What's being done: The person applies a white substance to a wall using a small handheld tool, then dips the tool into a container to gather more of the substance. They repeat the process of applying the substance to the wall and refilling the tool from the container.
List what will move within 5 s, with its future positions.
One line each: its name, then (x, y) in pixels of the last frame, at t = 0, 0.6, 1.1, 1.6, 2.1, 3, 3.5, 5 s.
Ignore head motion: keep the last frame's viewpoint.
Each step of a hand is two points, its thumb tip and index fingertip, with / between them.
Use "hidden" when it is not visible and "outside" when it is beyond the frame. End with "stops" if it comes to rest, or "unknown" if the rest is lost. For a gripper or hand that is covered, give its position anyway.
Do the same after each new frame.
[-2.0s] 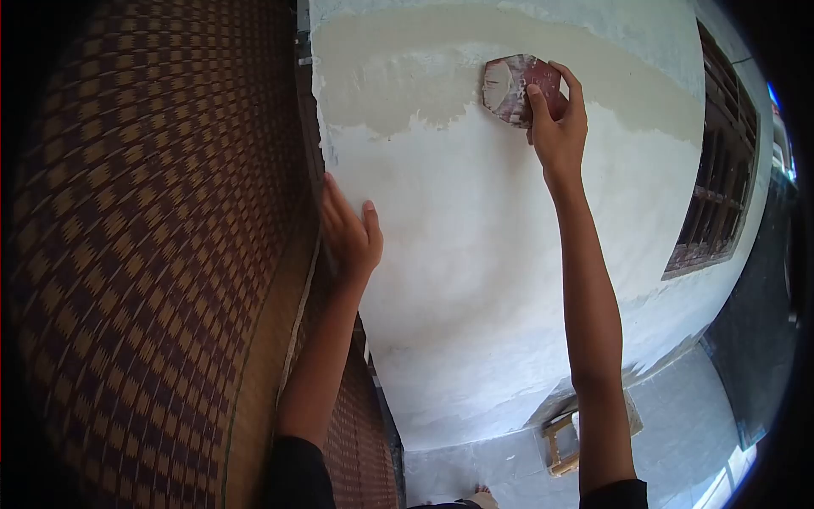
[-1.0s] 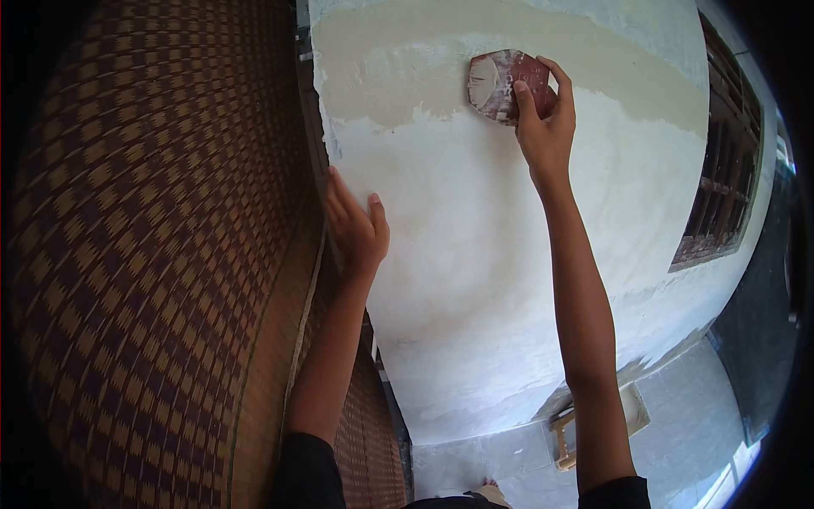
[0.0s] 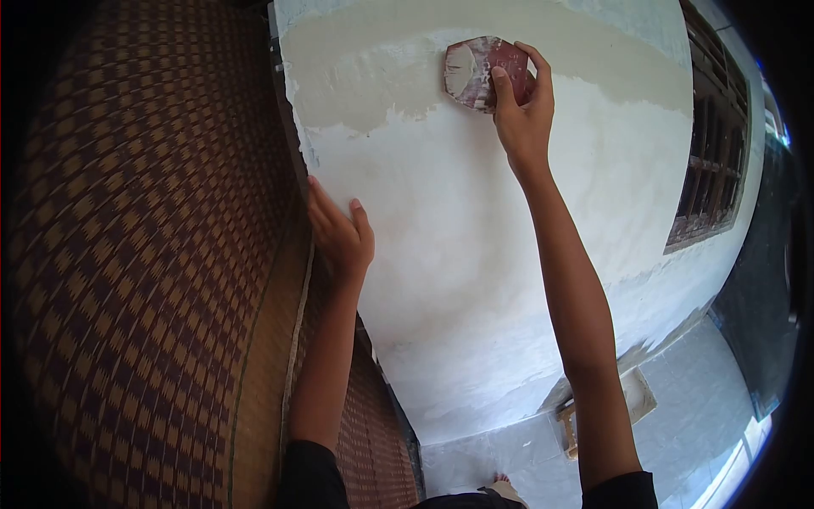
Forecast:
red plastic putty scraper: (485, 74) (462, 70) (487, 65) (484, 60) (480, 57) (490, 43) (483, 48) (495, 46)
right hand: (495, 71)/(513, 48) (479, 65)/(494, 42) (495, 60)/(509, 37) (499, 56)/(511, 33) (489, 50)/(501, 24) (495, 34)/(504, 10) (501, 38)/(510, 16) (500, 40)/(513, 18)

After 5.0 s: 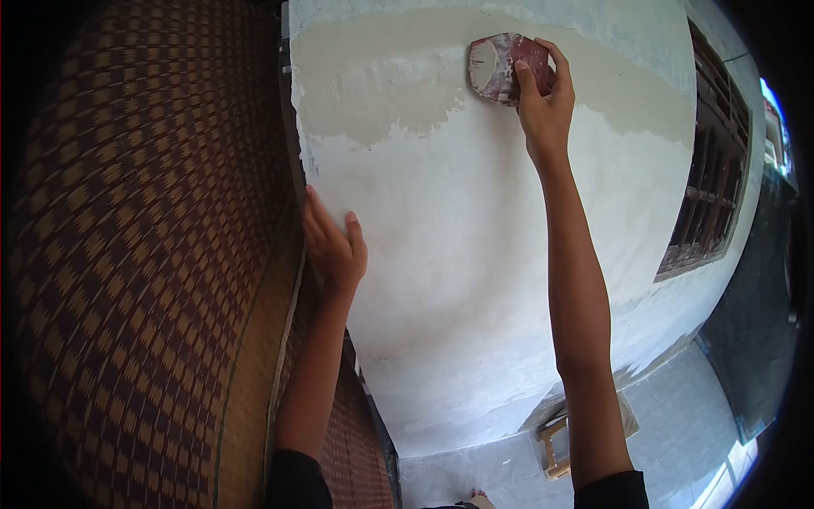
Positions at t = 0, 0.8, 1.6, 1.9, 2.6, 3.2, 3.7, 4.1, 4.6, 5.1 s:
red plastic putty scraper: (506, 69) (476, 67) (520, 72) (488, 69) (511, 64) (475, 66) (479, 70) (481, 68) (509, 76) (541, 86)
right hand: (512, 63)/(526, 41) (494, 60)/(506, 36) (527, 66)/(539, 47) (502, 65)/(514, 42) (525, 61)/(538, 40) (494, 61)/(506, 40) (495, 66)/(507, 43) (495, 64)/(508, 40) (520, 73)/(532, 53) (549, 82)/(562, 64)

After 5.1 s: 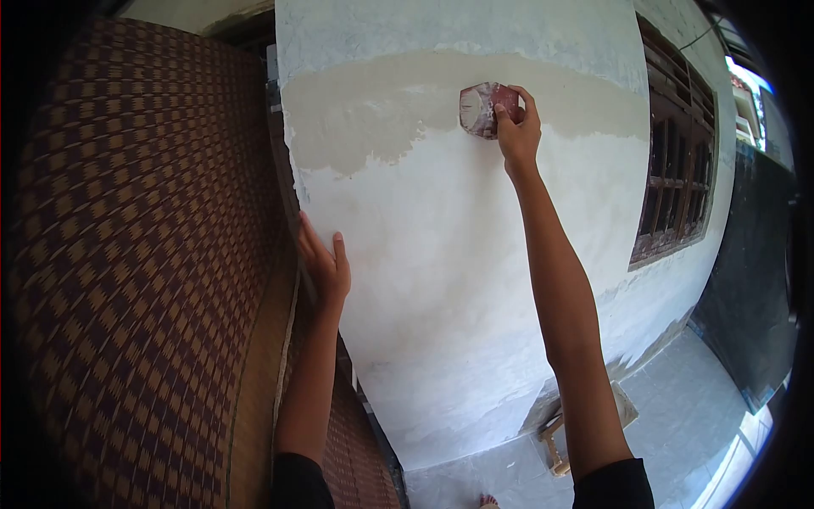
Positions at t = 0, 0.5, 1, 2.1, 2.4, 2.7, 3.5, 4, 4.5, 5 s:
red plastic putty scraper: (488, 109) (506, 113) (510, 112) (661, 387) (648, 399) (628, 411) (607, 429) stops
left hand: (337, 236)/(301, 213) (335, 237)/(301, 214) (343, 253)/(309, 225) (594, 409)/(593, 407) (594, 422)/(591, 421) (587, 439)/(581, 436) (578, 457)/(572, 447) stops
right hand: (495, 105)/(506, 87) (509, 109)/(521, 92) (517, 110)/(529, 97) (667, 384)/(665, 383) (652, 396)/(650, 394) (633, 406)/(630, 403) (609, 426)/(605, 425) stops

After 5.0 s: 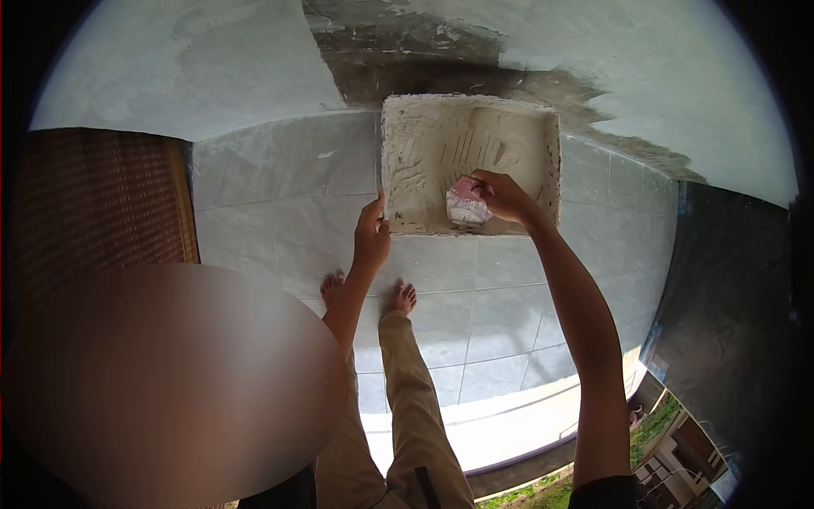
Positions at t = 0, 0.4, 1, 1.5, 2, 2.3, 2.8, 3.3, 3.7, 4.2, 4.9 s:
red plastic putty scraper: (468, 201) (458, 203) (473, 210) (495, 197) (476, 204) (478, 205) (496, 207) (525, 194) (733, 115) hidden hidden
left hand: (384, 223)/(382, 190) (384, 222)/(381, 189) (385, 224)/(381, 190) (388, 225)/(381, 189) (390, 225)/(382, 189) (391, 226)/(382, 189) (392, 227)/(382, 192) (365, 185)/(367, 160) unknown
right hand: (477, 192)/(472, 185) (466, 196)/(458, 187) (476, 200)/(467, 194) (502, 189)/(496, 181) (487, 199)/(477, 191) (485, 200)/(477, 193) (496, 197)/(493, 194) (546, 188)/(525, 175) unknown

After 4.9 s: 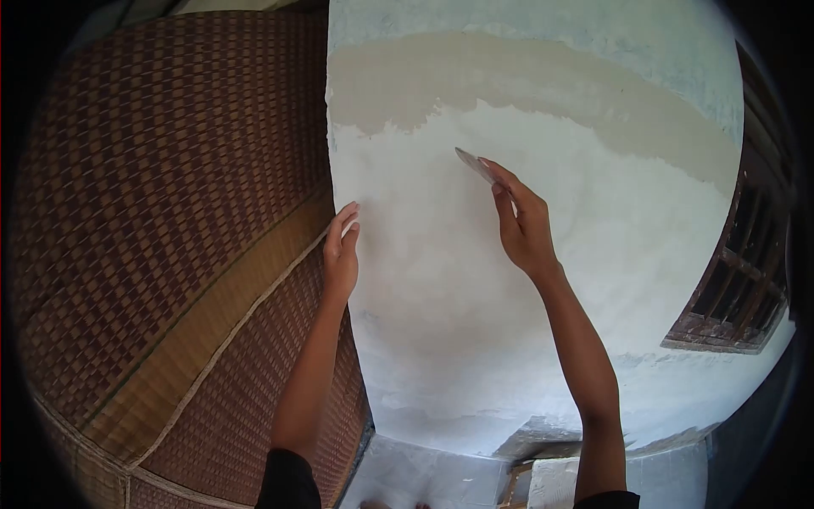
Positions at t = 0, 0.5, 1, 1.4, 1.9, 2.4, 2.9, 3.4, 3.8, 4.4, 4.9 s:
red plastic putty scraper: (481, 169) (436, 116) (435, 115) (438, 120) (445, 134) (438, 166) (465, 114) (452, 110) (488, 111) (472, 110) (510, 110)
left hand: (354, 225)/(355, 205) (359, 176)/(346, 148) stops
right hand: (499, 191)/(486, 164) (442, 141)/(421, 115) (436, 140)/(419, 116) (437, 144)/(424, 123) (443, 157)/(432, 136) (447, 184)/(430, 163) (470, 109)/(485, 103) (457, 104)/(474, 96) (493, 107)/(508, 105) (481, 107)/(495, 104) (514, 106)/(532, 104)

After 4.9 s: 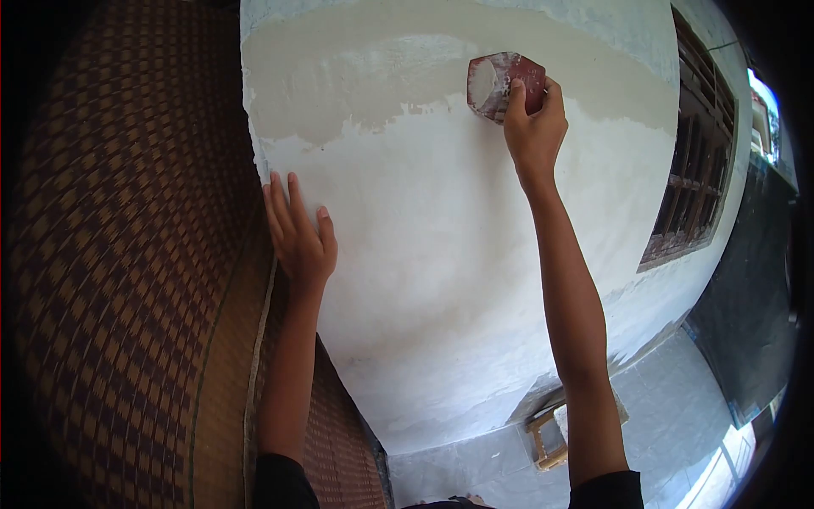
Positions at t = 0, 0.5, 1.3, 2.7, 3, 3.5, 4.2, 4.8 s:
red plastic putty scraper: (505, 88) (500, 94) (528, 105) (501, 96) (496, 98) (510, 98) (479, 95) (528, 92)
right hand: (516, 83)/(528, 79) (517, 87)/(519, 84) (539, 99)/(546, 98) (521, 91)/(531, 88) (515, 93)/(525, 89) (524, 92)/(534, 89) (500, 88)/(511, 83) (537, 83)/(546, 82)

